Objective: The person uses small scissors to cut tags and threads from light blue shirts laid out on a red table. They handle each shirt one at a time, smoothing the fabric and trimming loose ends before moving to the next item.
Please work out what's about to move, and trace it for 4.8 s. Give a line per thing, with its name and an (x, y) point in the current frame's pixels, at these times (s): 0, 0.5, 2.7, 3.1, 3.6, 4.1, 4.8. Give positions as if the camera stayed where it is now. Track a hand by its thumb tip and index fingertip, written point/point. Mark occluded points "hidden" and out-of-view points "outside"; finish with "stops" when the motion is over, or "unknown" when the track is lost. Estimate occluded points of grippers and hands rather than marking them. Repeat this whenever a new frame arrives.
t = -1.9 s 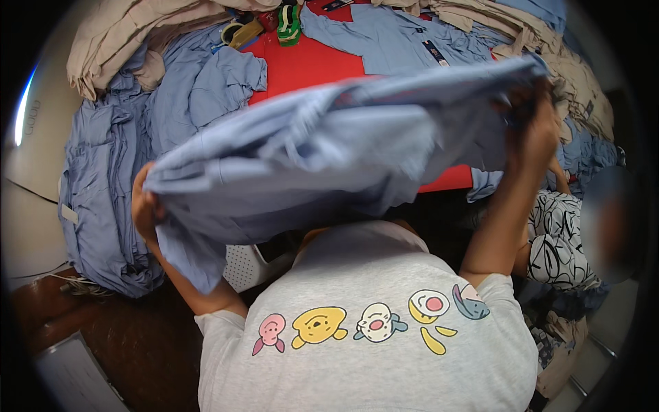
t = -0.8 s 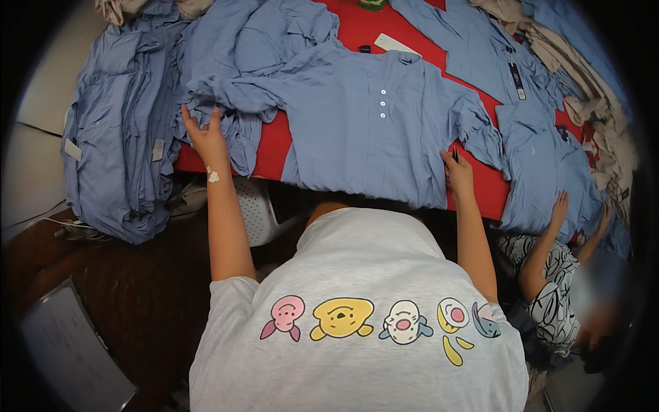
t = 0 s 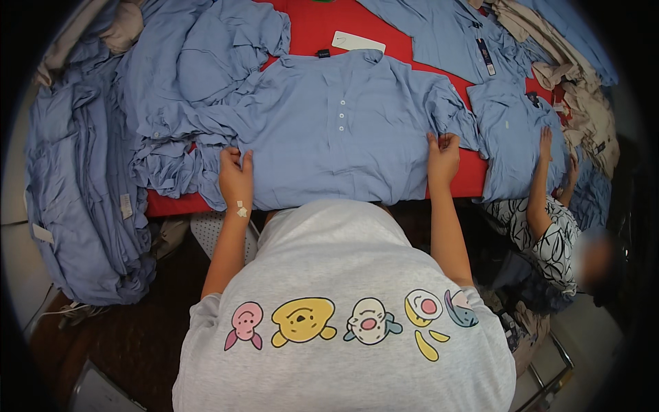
small blue thread scissors: (409, 132) (364, 126) (453, 146) (450, 134) (361, 75) (354, 70) (351, 75)
left hand: (247, 152)/(242, 158) (349, 161)/(339, 123) (238, 166)/(234, 166) (250, 162)/(242, 161) (359, 144)/(356, 137) (357, 146)/(354, 141) (326, 93)/(319, 73)
right hand: (433, 135)/(440, 136) (354, 129)/(360, 125) (446, 141)/(441, 146) (435, 127)/(439, 132) (356, 80)/(357, 74) (345, 75)/(346, 71) (346, 80)/(350, 73)

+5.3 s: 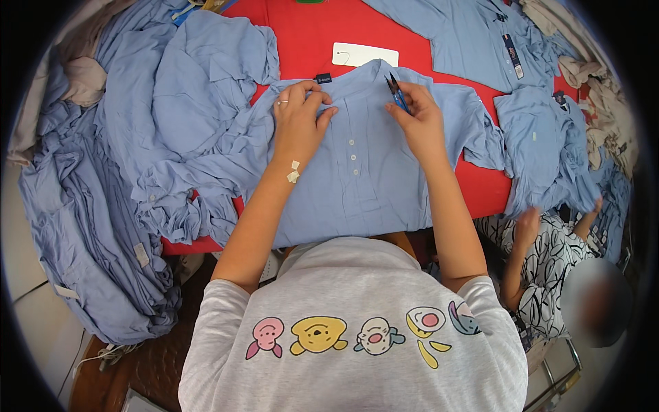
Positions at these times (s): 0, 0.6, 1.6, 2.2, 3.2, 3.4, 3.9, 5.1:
light blue buttoned shirt: (350, 163) (343, 170) (336, 172) (344, 166) (346, 169) (347, 164) (345, 152) (341, 139)
small blue thread scissors: (397, 95) (358, 130) (349, 123) (392, 106) (356, 125) (394, 91) (472, 86) (360, 68)
left hand: (334, 111)/(326, 101) (334, 120)/(326, 113) (329, 126)/(320, 120) (312, 122)/(296, 120) (326, 123)/(314, 119) (318, 116)/(309, 104) (206, 99)/(201, 99) (361, 128)/(352, 125)
right hand: (385, 108)/(392, 87) (348, 138)/(352, 130) (344, 132)/(348, 121) (368, 105)/(374, 102) (348, 133)/(351, 126) (385, 95)/(386, 86) (463, 82)/(467, 80) (354, 75)/(360, 66)

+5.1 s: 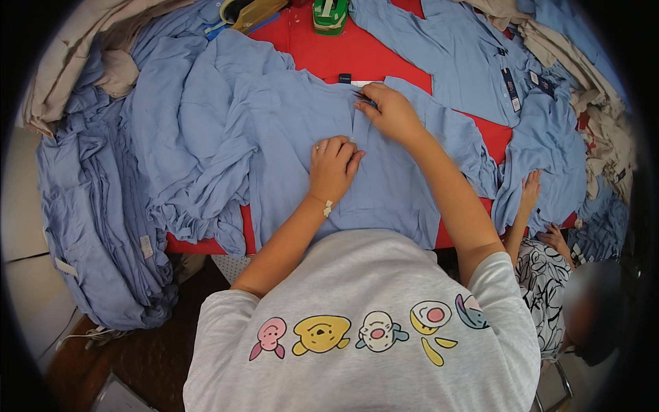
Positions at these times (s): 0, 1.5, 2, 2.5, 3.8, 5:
light blue buttoned shirt: (345, 163) (339, 174) (334, 198) (338, 181) (340, 176) (345, 169)
small blue thread scissors: (367, 100) hidden hidden (358, 82) (357, 88) (425, 161)
left hand: (363, 155)/(355, 150) (349, 236)/(349, 228) (328, 272)/(331, 266) (355, 264)/(347, 252) (346, 258)/(341, 245) (352, 145)/(336, 113)
right hand: (360, 106)/(366, 98) (361, 93)/(361, 84) (363, 89)/(362, 81) (354, 86)/(360, 82) (360, 92)/(356, 84) (418, 156)/(404, 160)

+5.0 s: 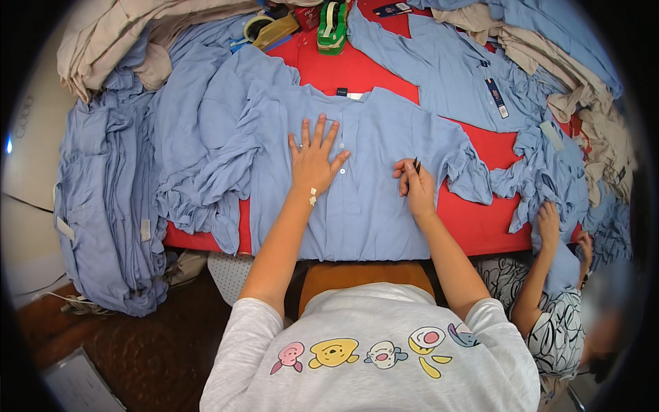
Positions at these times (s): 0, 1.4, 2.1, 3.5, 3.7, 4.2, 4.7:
light blue buttoned shirt: (342, 175) (348, 179) (339, 178) (348, 180) (347, 181) (347, 176) (342, 162)
small blue thread scissors: (417, 167) hidden (358, 114) (484, 196) (466, 230) (475, 143) (368, 219)
left hand: (349, 153)/(335, 123) (323, 99)/(321, 92) (347, 184)/(348, 173) (262, 182)/(257, 176) (257, 203)/(252, 199) (244, 116)/(237, 120) (319, 212)/(320, 184)
right hand: (410, 162)/(398, 167) (405, 190)/(401, 171) (351, 118)/(355, 106) (476, 186)/(474, 184) (460, 220)/(462, 219) (462, 140)/(473, 137) (364, 224)/(367, 207)

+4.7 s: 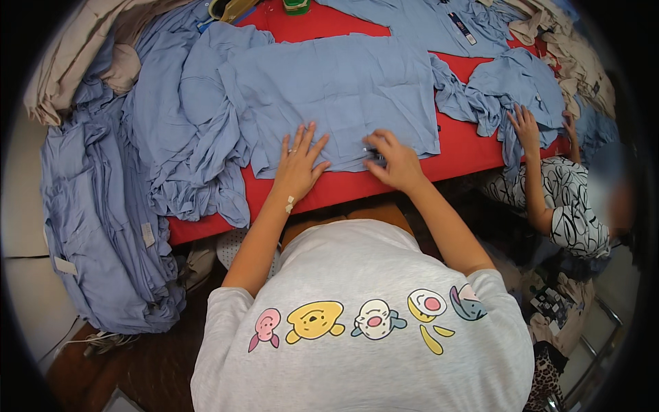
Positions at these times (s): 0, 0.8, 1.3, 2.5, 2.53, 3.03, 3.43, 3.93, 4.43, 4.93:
light blue buttoned shirt: (335, 105) (332, 103) (333, 97) (323, 96) (326, 96) (323, 105) (328, 96) (326, 96) (334, 106) (341, 122)
small blue thread scissors: (374, 153) (344, 108) (450, 157) (442, 119) (445, 120) (449, 125) (452, 130) (458, 112) (462, 138) (458, 125)
left hand: (322, 160)/(317, 133) (344, 155)/(337, 123) (341, 145)/(331, 115) (206, 146)/(215, 129) (211, 141)/(219, 125) (215, 134)/(227, 112) (237, 134)/(237, 114) (245, 138)/(236, 118) (233, 187)/(239, 172) (260, 171)/(249, 167)
right hand: (371, 159)/(370, 142) (343, 113)/(347, 106) (438, 156)/(443, 158) (442, 80)/(436, 81) (444, 82)/(437, 82) (449, 99)/(435, 94) (446, 104)/(437, 92) (446, 105)/(441, 93) (454, 152)/(445, 145) (438, 124)/(442, 125)

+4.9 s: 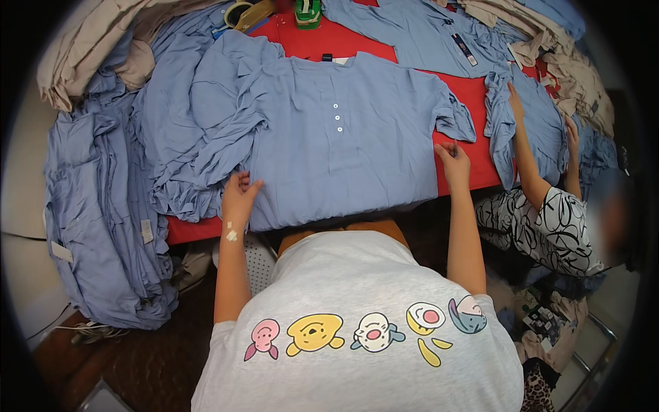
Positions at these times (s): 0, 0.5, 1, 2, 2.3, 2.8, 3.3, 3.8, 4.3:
small blue thread scissors: (453, 151) (455, 167) (446, 178) (354, 102) (346, 107) (348, 102) (414, 134) (437, 115) (359, 116)
left hand: (261, 182)/(250, 177) (245, 176)/(245, 182) (264, 189)/(263, 199) (372, 166)/(352, 136) (369, 169)/(350, 139) (373, 158)/(350, 128) (376, 145)/(350, 117) (340, 127)/(332, 113) (339, 123)/(329, 110)
right hand: (433, 150)/(437, 151) (441, 162)/(446, 164) (433, 179)/(438, 185) (353, 112)/(353, 104) (343, 116)/(342, 111) (344, 112)/(342, 104) (423, 132)/(411, 118) (430, 115)/(427, 106) (358, 122)/(354, 116)

